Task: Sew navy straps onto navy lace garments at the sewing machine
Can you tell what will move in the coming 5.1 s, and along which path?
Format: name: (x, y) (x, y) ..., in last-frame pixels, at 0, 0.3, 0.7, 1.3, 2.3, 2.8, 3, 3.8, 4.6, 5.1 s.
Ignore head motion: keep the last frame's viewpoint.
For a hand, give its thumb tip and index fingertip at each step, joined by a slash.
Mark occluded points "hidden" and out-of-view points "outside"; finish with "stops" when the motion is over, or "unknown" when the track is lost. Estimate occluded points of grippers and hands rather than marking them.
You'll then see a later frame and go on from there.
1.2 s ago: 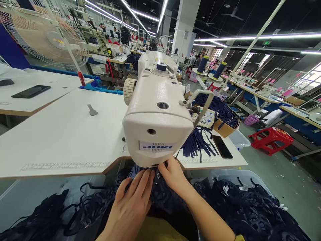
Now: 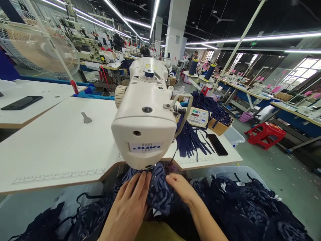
navy lace garment: (160, 193) (168, 210) hidden hidden (148, 200) (149, 202) (149, 202) (150, 202) (159, 195) (159, 194)
navy strap: hidden hidden (196, 147) (179, 172) (164, 163) (161, 162) (160, 162) (160, 161) hidden hidden
right hand: (169, 173)/(173, 183) (174, 195)/(167, 196) (191, 152)/(189, 154) (179, 177)/(177, 178) (156, 173)/(157, 164) (152, 174)/(155, 165) (152, 174)/(153, 164) (155, 170)/(154, 162) (150, 158)/(147, 150) (150, 157)/(146, 149)

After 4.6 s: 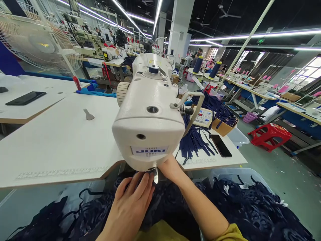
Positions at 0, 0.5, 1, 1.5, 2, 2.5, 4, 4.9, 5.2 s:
navy lace garment: (161, 197) (161, 197) (162, 197) (163, 198) (165, 197) (165, 195) (156, 220) (159, 199) (160, 198)
right hand: (152, 158)/(149, 150) (152, 157)/(148, 149) (150, 159)/(147, 155) (150, 158)/(146, 153) (152, 157)/(147, 151) (152, 157)/(148, 150) (158, 193)/(150, 194) (159, 161)/(158, 160) (159, 161)/(157, 159)

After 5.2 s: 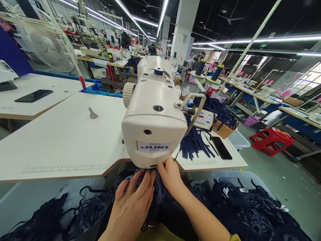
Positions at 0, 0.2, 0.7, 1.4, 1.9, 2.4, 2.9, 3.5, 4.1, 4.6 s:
navy lace garment: (160, 195) (161, 195) (162, 191) (164, 189) (151, 193) (152, 193) (149, 192) stops
left hand: (149, 185)/(156, 172) (150, 185)/(155, 172) (150, 185)/(151, 172) (156, 196)/(154, 176) (135, 193)/(155, 177) (139, 193)/(155, 180) (137, 193)/(153, 176) (137, 192)/(153, 176) (137, 193)/(150, 176) (139, 194)/(150, 177)
right hand: (160, 160)/(158, 158) (159, 160)/(158, 158) (167, 169)/(168, 172) (181, 169)/(183, 177) (157, 172)/(156, 165) (159, 172)/(154, 164) (159, 168)/(152, 170) (158, 166)/(155, 172) stops

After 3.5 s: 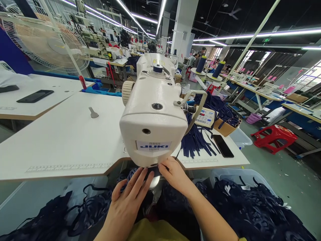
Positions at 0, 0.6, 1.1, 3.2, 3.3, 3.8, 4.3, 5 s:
navy lace garment: (149, 189) (149, 189) (149, 189) (182, 192) (180, 195) (152, 208) (153, 210) (157, 207)
navy strap: hidden hidden hidden hidden (59, 185) (148, 189) (152, 187) (158, 185)
right hand: (159, 164)/(156, 171) (159, 165)/(156, 172) (160, 165)/(156, 171) (212, 160)/(213, 160) (200, 165)/(200, 163) (156, 191)/(150, 187) (157, 195)/(147, 185) (163, 185)/(157, 185)

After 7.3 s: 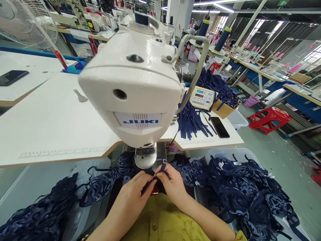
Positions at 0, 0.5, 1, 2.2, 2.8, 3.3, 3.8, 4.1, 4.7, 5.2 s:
navy lace garment: (156, 184) (158, 184) (158, 184) (153, 167) (160, 170) (161, 168) (161, 168) (161, 168) (155, 162) (174, 186)
navy strap: (163, 167) (169, 170) (170, 170) (157, 146) hidden hidden hidden hidden hidden hidden
left hand: (153, 179)/(153, 184) (150, 186)/(154, 179) (150, 188)/(152, 182) (145, 175)/(151, 163) (149, 164)/(150, 153) (149, 162)/(150, 151) (148, 164)/(148, 152) (148, 164)/(149, 153) (144, 166)/(131, 157) (161, 183)/(159, 178)
right hand: (157, 174)/(155, 174) (156, 183)/(158, 182) (156, 182)/(157, 183) (152, 150)/(152, 147) (153, 138)/(149, 137) (152, 136)/(147, 131) (150, 137)/(146, 128) (149, 137)/(146, 128) (157, 139)/(153, 140) unknown

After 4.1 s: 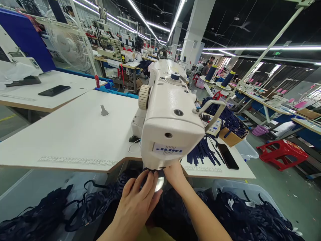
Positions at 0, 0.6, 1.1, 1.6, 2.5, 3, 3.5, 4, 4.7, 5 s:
navy lace garment: (167, 194) (162, 187) (176, 222) (239, 233) hidden hidden hidden hidden hidden hidden
navy lace garment: (101, 199) (101, 199) (101, 199) (122, 195) (164, 205) (153, 212) (159, 188) (162, 192) stops
left hand: (158, 188)/(159, 175) (150, 188)/(142, 176) (163, 214)/(162, 206) (90, 192)/(88, 197) (146, 190)/(145, 191) (155, 211)/(150, 203) (153, 197)/(157, 183) (152, 194)/(159, 179) (153, 192)/(158, 176) (153, 192)/(158, 176)
right hand: (160, 158)/(158, 148) (168, 161)/(164, 161) unknown

